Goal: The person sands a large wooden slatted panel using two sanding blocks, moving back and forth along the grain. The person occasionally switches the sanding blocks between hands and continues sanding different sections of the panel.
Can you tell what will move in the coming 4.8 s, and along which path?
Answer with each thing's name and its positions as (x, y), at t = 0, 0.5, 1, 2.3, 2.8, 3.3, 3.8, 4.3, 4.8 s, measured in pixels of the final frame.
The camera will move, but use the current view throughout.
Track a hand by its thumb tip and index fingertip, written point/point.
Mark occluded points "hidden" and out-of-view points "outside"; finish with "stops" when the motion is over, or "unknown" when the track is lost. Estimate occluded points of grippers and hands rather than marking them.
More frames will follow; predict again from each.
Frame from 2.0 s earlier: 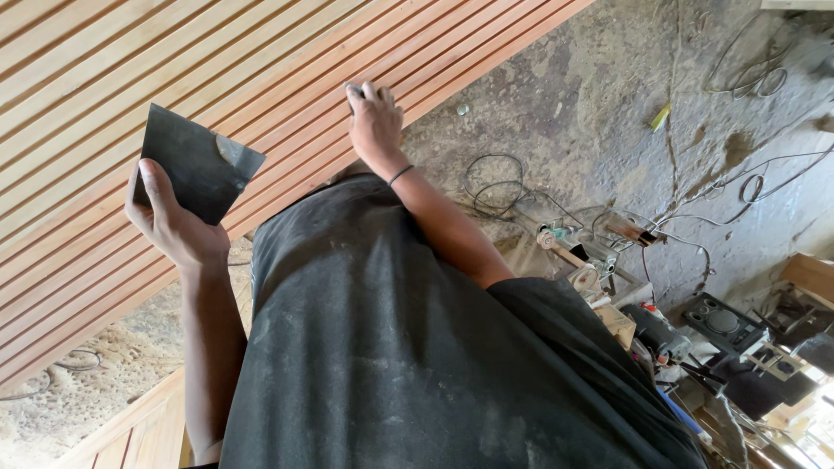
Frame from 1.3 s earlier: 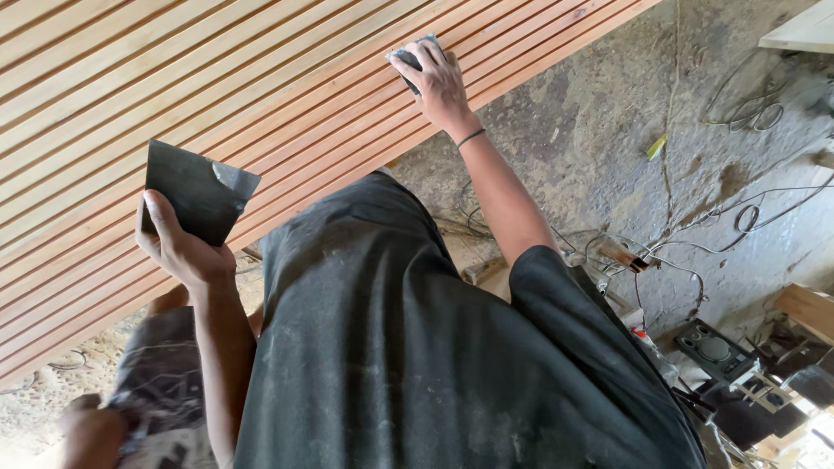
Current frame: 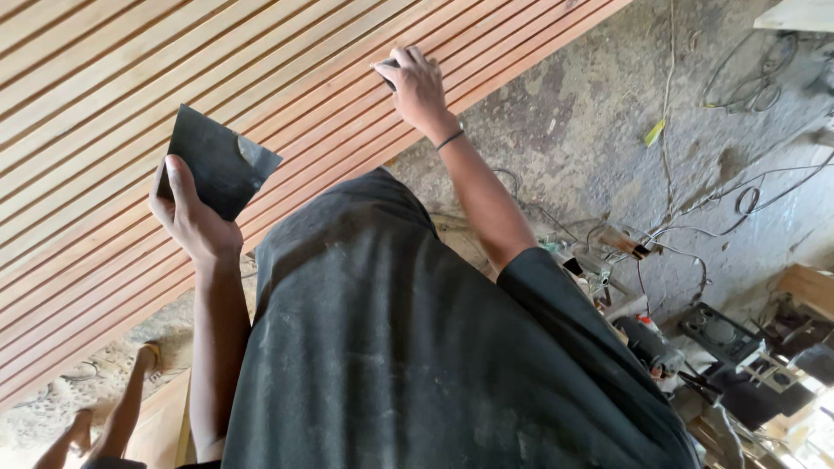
large dark metal scraper with putty: (219, 162) (214, 171) (213, 168) (240, 135) (226, 126) (172, 127) (185, 173) (197, 204) (188, 192)
small dark metal scraper: (396, 73) (408, 60) (412, 58) (332, 123) (348, 111) (328, 129) outside outside outside
left hand: (166, 166)/(191, 165) (161, 170)/(182, 165) (163, 171)/(188, 175) (189, 128)/(213, 113) (195, 118)/(203, 104) (124, 139)/(121, 120) (136, 183)/(143, 168) (155, 212)/(164, 200) (145, 201)/(162, 186)
right hand: (396, 86)/(376, 67) (411, 83)/(383, 55) (421, 72)/(398, 55) (333, 147)/(304, 131) (349, 142)/(312, 135) (333, 139)/(304, 142) (372, 12)/outside outside outside

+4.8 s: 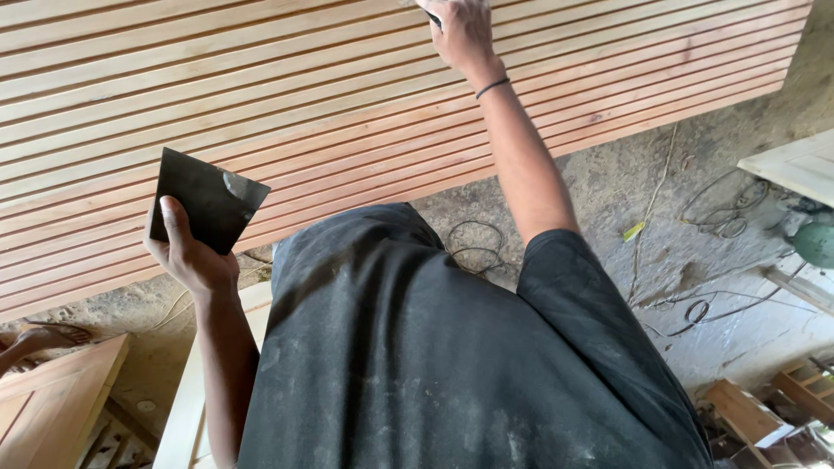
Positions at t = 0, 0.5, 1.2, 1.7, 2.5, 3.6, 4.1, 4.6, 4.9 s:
large dark metal scraper with putty: (207, 201) (230, 175) (178, 129) (189, 185) (228, 188) (129, 235) (142, 229) (135, 235) (139, 227)
small dark metal scraper: (439, 12) (390, 25) (369, 103) (448, 20) (313, 194) (343, 137) (348, 135) (355, 136) (370, 124)
left hand: (165, 202)/(183, 188) (190, 173)/(201, 161) (123, 141)/(153, 132) (137, 193)/(158, 177) (203, 180)/(224, 180) (79, 247)/(94, 231) (95, 238)/(114, 221) (89, 245)/(108, 232) (89, 235)/(104, 218)
right hand: (434, 15)/outside (375, 35)/(367, 19) (387, 109)/(358, 98) (439, 22)/(437, 5) (324, 221)/(276, 210) (333, 153)/(319, 129) (340, 151)/(323, 129) (349, 151)/(331, 131) (358, 135)/(350, 112)

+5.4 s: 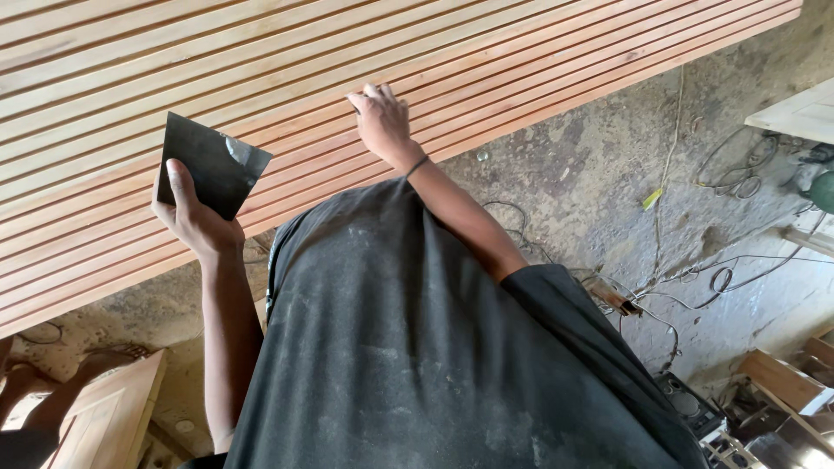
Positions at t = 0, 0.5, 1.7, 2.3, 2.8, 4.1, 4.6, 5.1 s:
large dark metal scraper with putty: (211, 165) (233, 169) (238, 165) (237, 160) (250, 163) (251, 156) (252, 155) (252, 163)
small dark metal scraper: (369, 103) (428, 72) (373, 105) (402, 87) (393, 85) (416, 77) (424, 78) (455, 67)
left hand: (169, 169)/(178, 158) (195, 171)/(193, 166) (200, 163)/(207, 156) (198, 161)/(200, 156) (213, 164)/(226, 156) (216, 152)/(231, 147) (215, 149)/(227, 144) (215, 159)/(228, 152)
right hand: (361, 108)/(352, 94) (423, 93)/(407, 68) (366, 109)/(358, 92) (401, 107)/(384, 81) (388, 108)/(371, 83) (414, 99)/(396, 74) (424, 89)/(406, 66) (448, 81)/(442, 56)

